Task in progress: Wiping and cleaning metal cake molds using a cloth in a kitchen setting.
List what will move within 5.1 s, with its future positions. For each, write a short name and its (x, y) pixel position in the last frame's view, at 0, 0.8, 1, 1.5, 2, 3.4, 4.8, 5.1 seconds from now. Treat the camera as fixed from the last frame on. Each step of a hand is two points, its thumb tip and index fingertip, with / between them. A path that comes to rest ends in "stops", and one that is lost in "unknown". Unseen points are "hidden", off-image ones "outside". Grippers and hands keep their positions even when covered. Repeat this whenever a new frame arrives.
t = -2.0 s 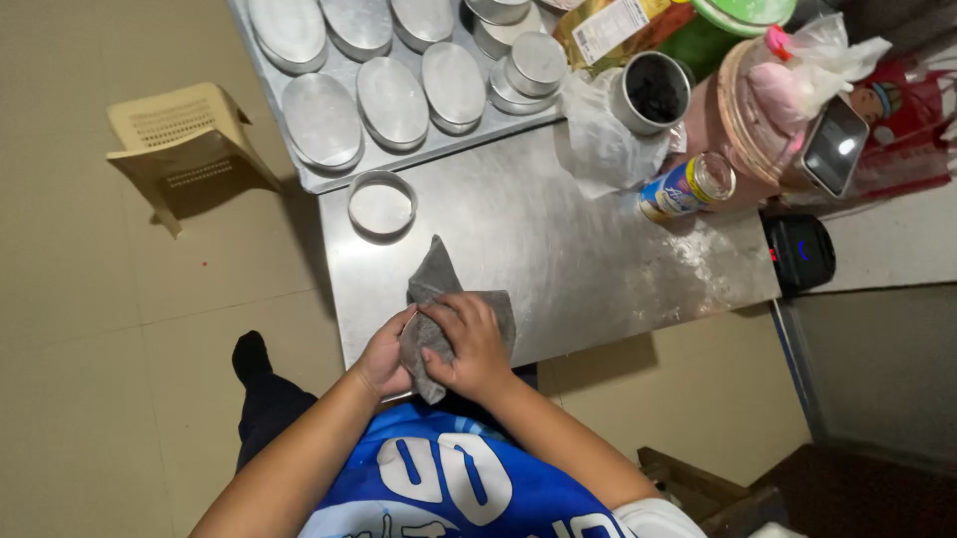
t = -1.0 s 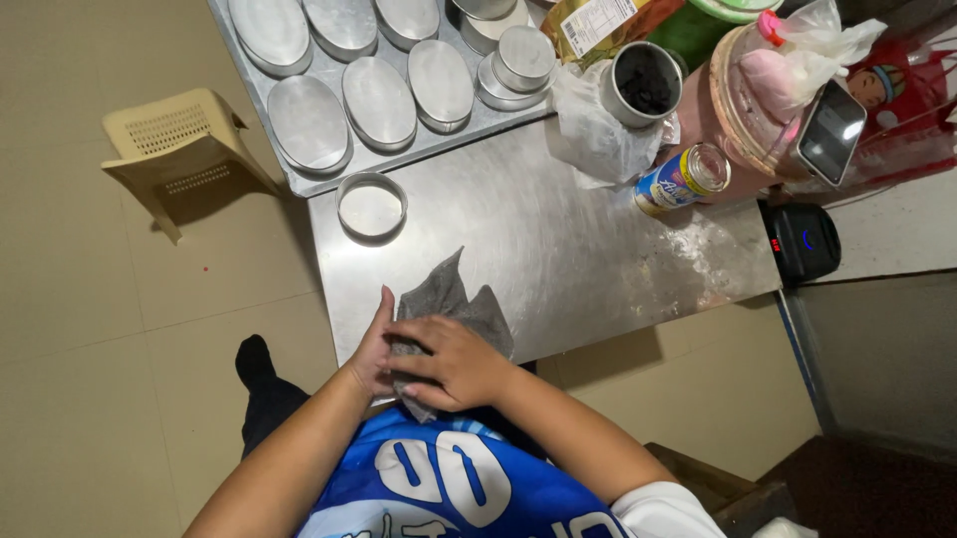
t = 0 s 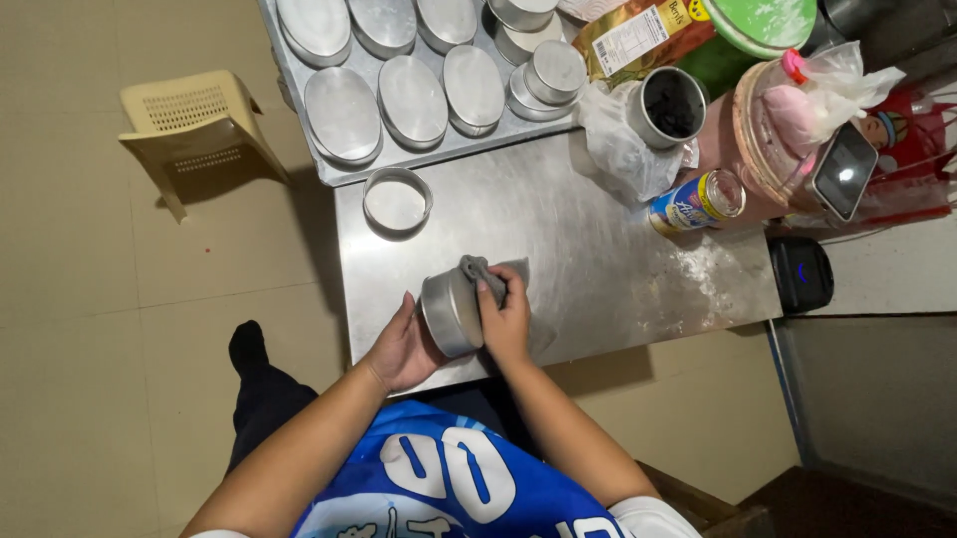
round metal cake mold: (453, 312) (476, 326) (478, 326) (485, 327) (467, 312) (439, 290) stops
gray cloth: (493, 284) (508, 298) (481, 305) (494, 307) (497, 308) (472, 331) stops
left hand: (404, 291)/(462, 290) (481, 366)/(492, 339) (476, 366)/(485, 352) (483, 371)/(495, 349) (471, 341)/(478, 322) (415, 279)/(444, 275) stops
right hand: (483, 284)/(491, 270) (527, 320)/(536, 302) (480, 340)/(477, 334) (508, 290)/(484, 280) (518, 271)/(509, 259) (486, 308)/(488, 282) (485, 298)/(499, 298) (484, 297)/(499, 299)

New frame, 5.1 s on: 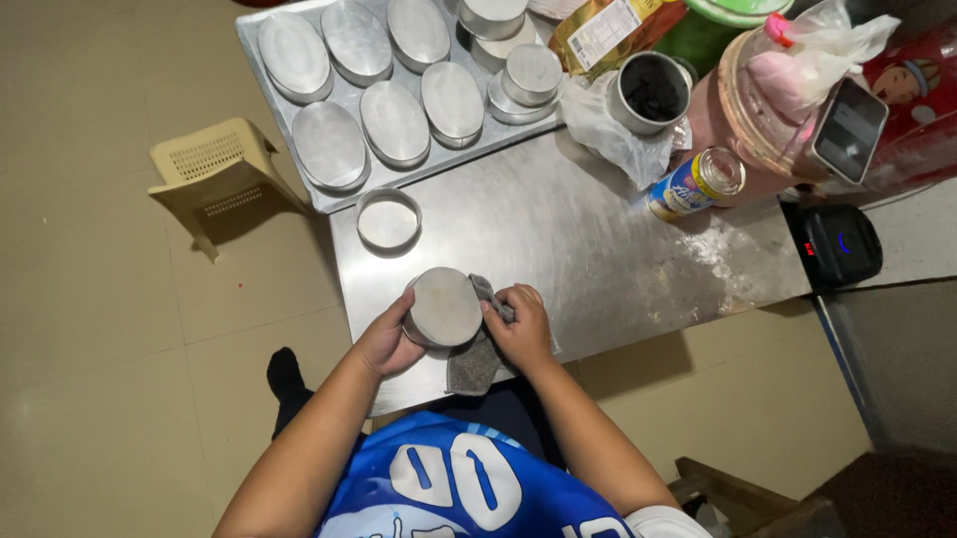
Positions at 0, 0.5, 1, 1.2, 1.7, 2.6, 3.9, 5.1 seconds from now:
gray cloth: (480, 344) (480, 345) (481, 343) (483, 345) (507, 319) (476, 346) (469, 324) (475, 328)
left hand: (408, 288)/(442, 282) (410, 288)/(442, 282) (412, 287)/(444, 283) (411, 288)/(443, 282) (415, 297)/(449, 289) (410, 290)/(442, 285) (412, 293)/(445, 285) (414, 308)/(445, 303)
right hand: (484, 305)/(499, 306) (485, 307)/(499, 304) (497, 299)/(503, 299) (496, 299)/(500, 300) (548, 281)/(534, 276) (491, 303)/(489, 295) (454, 300)/(460, 279) (453, 325)/(464, 287)

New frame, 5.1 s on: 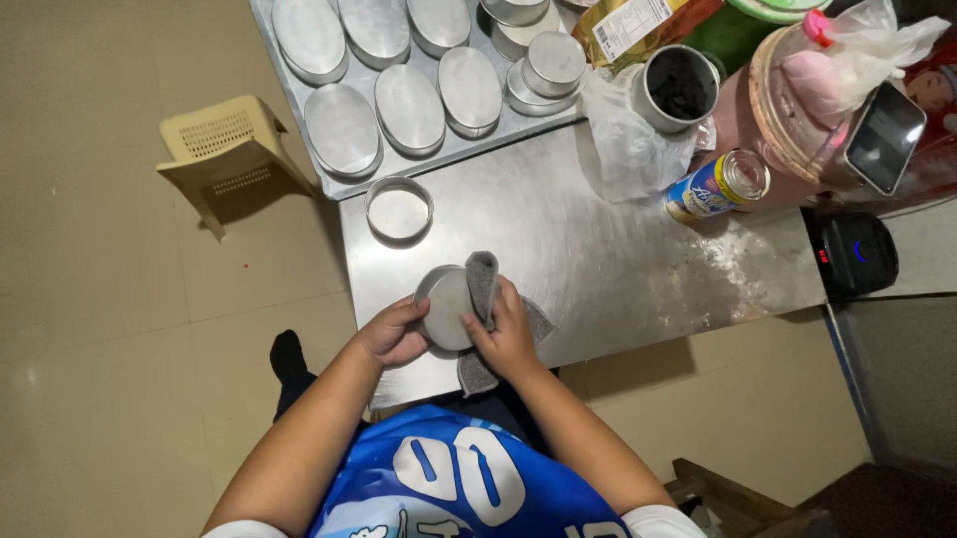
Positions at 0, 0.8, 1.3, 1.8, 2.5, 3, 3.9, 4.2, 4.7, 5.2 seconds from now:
round metal cake mold: (452, 308) (460, 314) (456, 312) (439, 309) (438, 310) (446, 295) (427, 309) (415, 321) (409, 344) (422, 335)
gray cloth: (484, 320) (504, 318) (490, 322) (483, 317) (447, 293) (457, 342) (493, 318) stops
left hand: (423, 297)/(455, 293) (432, 310)/(461, 289) (424, 296)/(456, 295) (408, 269)/(456, 274) (418, 274)/(453, 276) (407, 263)/(456, 277) (466, 345)/(455, 324) (453, 370)/(449, 341) (441, 389)/(442, 366) (448, 386)/(454, 359)
right hand: (462, 316)/(475, 278) (489, 311)/(502, 274) (457, 349)/(486, 281) (447, 361)/(440, 316) (407, 347)/(428, 277) (446, 378)/(434, 362) (497, 312)/(496, 304) (513, 303)/(513, 293) (506, 305)/(506, 292) (504, 303)/(504, 293)

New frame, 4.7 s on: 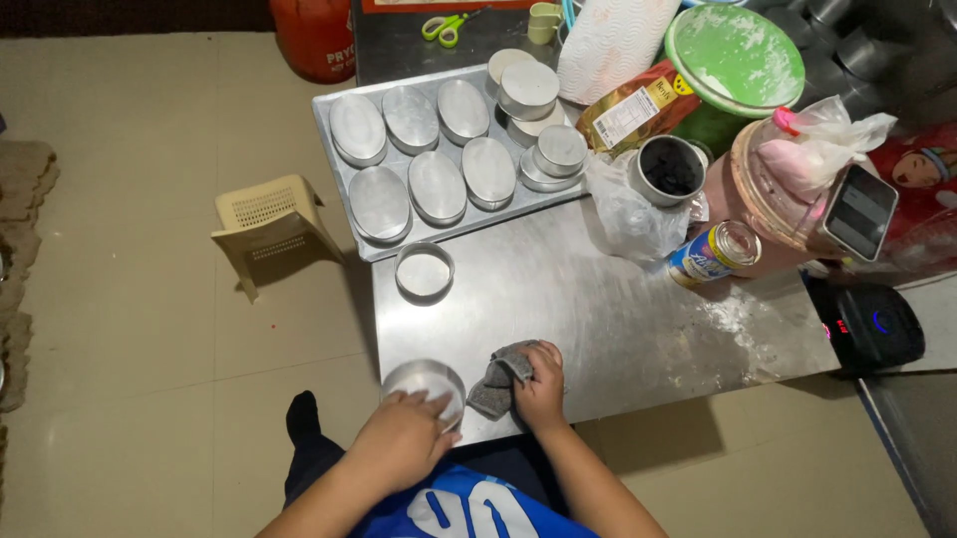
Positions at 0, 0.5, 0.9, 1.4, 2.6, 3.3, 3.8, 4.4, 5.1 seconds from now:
left hand: (452, 440)/(453, 419) (458, 437)/(465, 412) (441, 447)/(449, 423) (415, 450)/(436, 424) (428, 439)/(458, 404) (423, 448)/(433, 424) (420, 430)/(443, 415) (422, 427)/(436, 409) (434, 438)/(446, 420)

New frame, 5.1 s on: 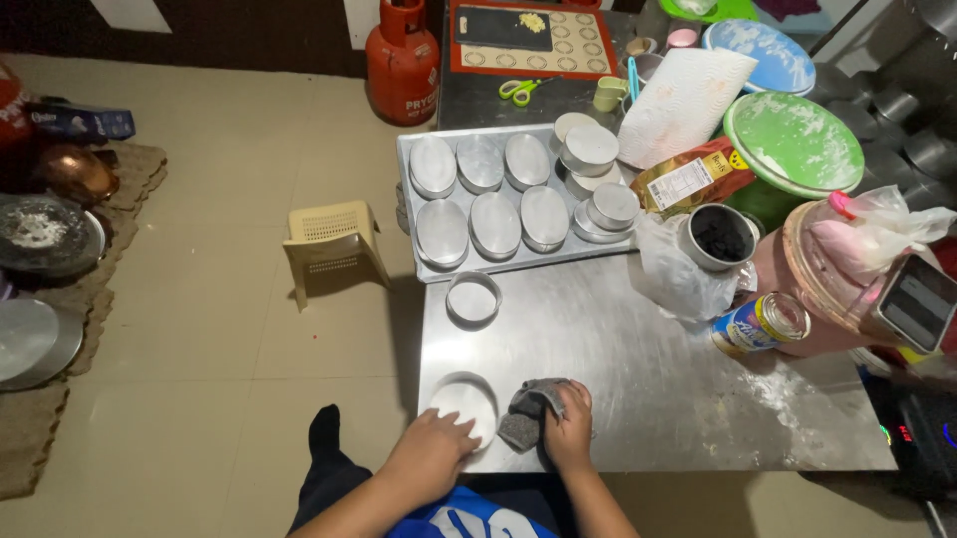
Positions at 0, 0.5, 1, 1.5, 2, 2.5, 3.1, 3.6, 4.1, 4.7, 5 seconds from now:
round metal cake mold: (461, 412) (465, 419) (468, 388) hidden hidden hidden hidden (539, 491) (500, 398) (498, 408) (501, 428)
gray cloth: (532, 411) (532, 408) (543, 399) (520, 404) (509, 415) (500, 375) (496, 423) (535, 440) (531, 431) (508, 454) (469, 461)
left hand: (464, 460)/(477, 445) (460, 472)/(473, 459) (472, 432)/(485, 418) (494, 385)/(526, 392) (480, 376)/(516, 382) (478, 389)/(500, 379) (476, 400)/(526, 421) (518, 519)/(538, 467) (521, 451)/(509, 356) (507, 422)/(474, 365) (489, 392)/(506, 381)
right hand: (548, 397)/(543, 387) (547, 397)/(541, 386) (570, 399)/(568, 372) (498, 465)/(488, 433) (540, 475)/(521, 440) (550, 429)/(567, 366) (490, 480)/(529, 416) (561, 412)/(535, 388) (546, 428)/(533, 401) (520, 450)/(506, 434) (487, 482)/(485, 458)

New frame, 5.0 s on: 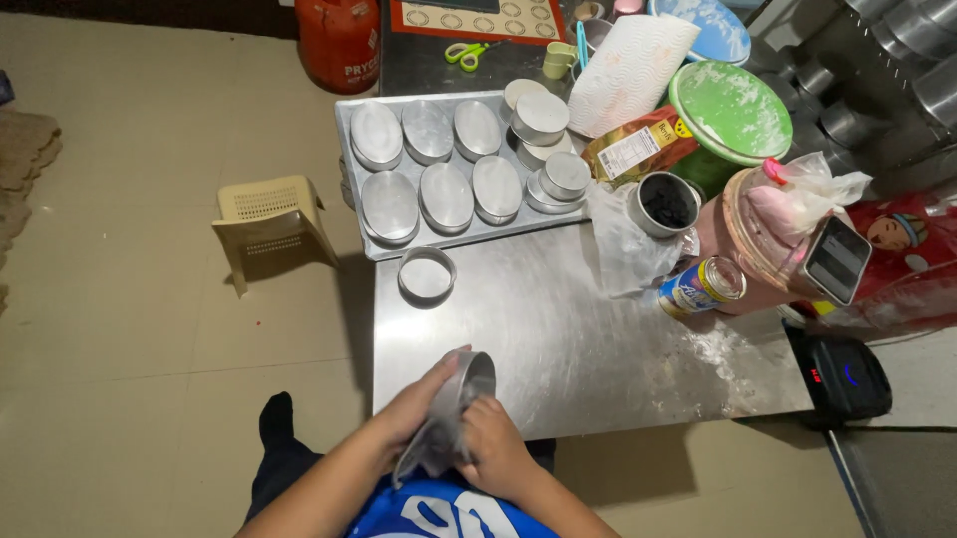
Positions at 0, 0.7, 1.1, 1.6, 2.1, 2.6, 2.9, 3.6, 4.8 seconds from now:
round metal cake mold: (470, 398) (497, 417) (481, 407) (500, 412) (524, 419) hidden hidden hidden (449, 409)
gray cloth: (440, 432) (520, 424) (498, 393) (459, 386) (493, 387) (490, 391) (480, 445) (474, 394) (468, 423)
left hand: (455, 363)/(472, 351) (484, 400)/(503, 404) (462, 380)/(495, 394) (404, 343)/(473, 366) (525, 491)/(530, 425) (491, 421)/(496, 444) (467, 407)/(512, 424) (485, 443)/(499, 411) (423, 356)/(456, 351)
right hand: (458, 450)/(455, 427) (551, 373)/(519, 373) (508, 401)/(526, 358) (439, 463)/(423, 431) (524, 376)/(517, 353) (518, 415)/(530, 351) (474, 410)/(486, 415) (474, 441)/(468, 400) (455, 463)/(451, 444)

